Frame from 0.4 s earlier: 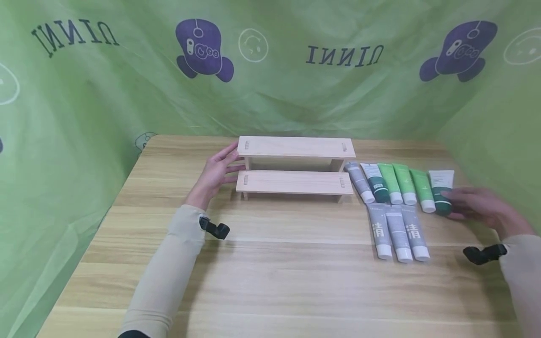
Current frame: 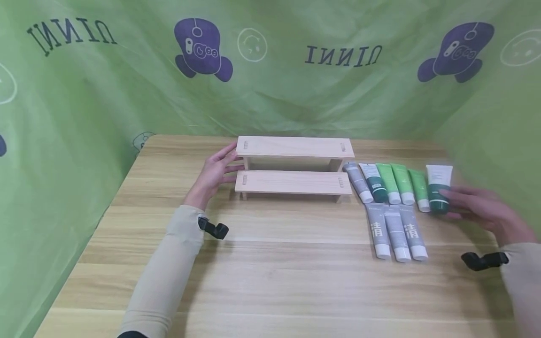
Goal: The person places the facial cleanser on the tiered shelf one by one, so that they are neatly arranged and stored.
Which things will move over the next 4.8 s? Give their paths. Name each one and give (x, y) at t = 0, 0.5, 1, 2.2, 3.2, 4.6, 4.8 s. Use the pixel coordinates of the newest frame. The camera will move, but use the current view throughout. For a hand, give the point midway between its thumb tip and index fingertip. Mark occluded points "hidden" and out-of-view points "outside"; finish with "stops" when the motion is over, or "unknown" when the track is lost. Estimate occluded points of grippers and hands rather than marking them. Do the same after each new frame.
white and dark green tube: (439, 190) (411, 178) (370, 166) (284, 127) (250, 121) stops
right hand: (442, 194) (418, 185) (375, 172) (287, 133) (251, 126) stops

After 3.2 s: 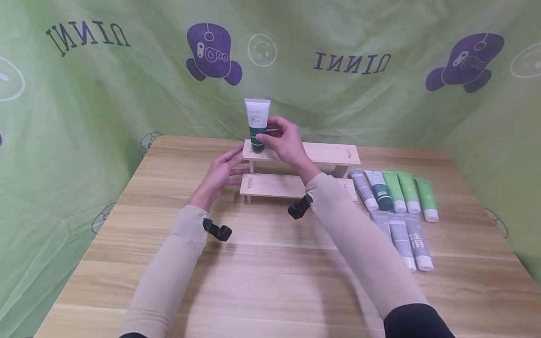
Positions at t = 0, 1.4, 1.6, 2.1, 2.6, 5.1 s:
right hand: (259, 129) (260, 130) (260, 131) (272, 135) (308, 141) (437, 203)

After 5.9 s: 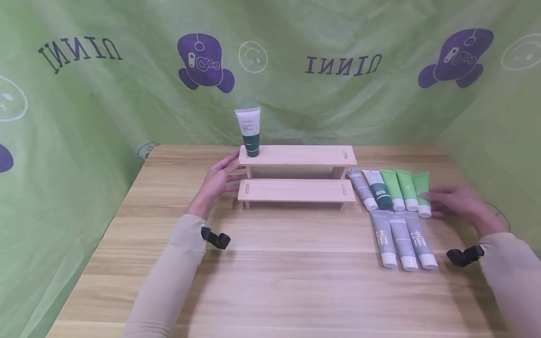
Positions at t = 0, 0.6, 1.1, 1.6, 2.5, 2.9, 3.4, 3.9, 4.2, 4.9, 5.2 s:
light green tube with white cap: (423, 193) (425, 196) (430, 195) (414, 187) (353, 165) (326, 153) (301, 141) (283, 134) (276, 133) (273, 129) (272, 129)
right hand: (430, 195) (431, 197) (435, 198) (422, 190) (358, 170) (330, 159) (304, 146) (286, 138) (279, 136) stops

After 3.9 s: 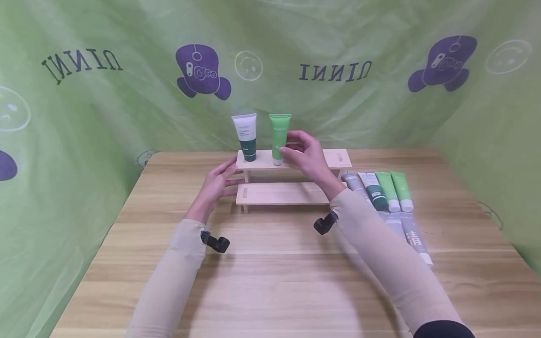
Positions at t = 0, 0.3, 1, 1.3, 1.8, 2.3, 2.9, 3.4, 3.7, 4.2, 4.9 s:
light green tube with white cap: (279, 138) (272, 137) (269, 134) stops
right hand: (281, 142) (275, 140) (273, 138) (272, 138) (272, 139) (288, 140) (319, 152) (358, 167) (382, 172) (413, 179) (419, 184)

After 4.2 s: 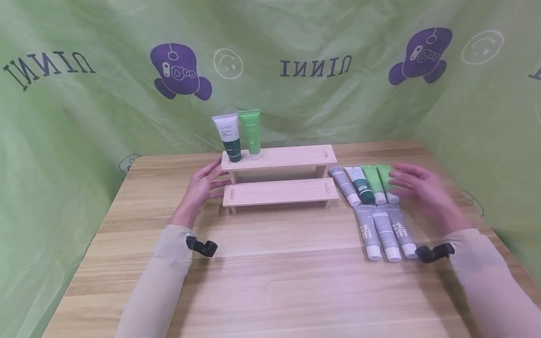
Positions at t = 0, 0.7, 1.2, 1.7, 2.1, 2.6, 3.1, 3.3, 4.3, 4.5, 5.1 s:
light green tube with white cap: (387, 184) (387, 184) (387, 184) (386, 184) (384, 183) (384, 183) (386, 184) (386, 185) (384, 178) (378, 175) (348, 165)
right hand: (396, 171) (403, 177) (402, 177) (395, 181) (392, 180) (391, 180) (392, 181) (393, 181) (391, 174) (386, 170) (355, 163)

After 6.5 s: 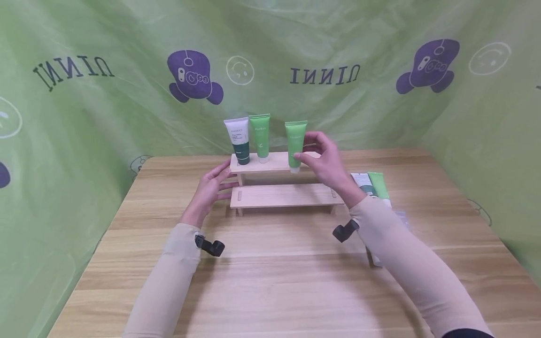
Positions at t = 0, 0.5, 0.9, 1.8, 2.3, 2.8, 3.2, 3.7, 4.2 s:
light green tube with white cap: (295, 146) (287, 139) (284, 136) stops
right hand: (298, 146) (290, 139) (287, 136) (283, 137) (283, 136) (287, 138) (304, 144) (338, 155) (372, 167)

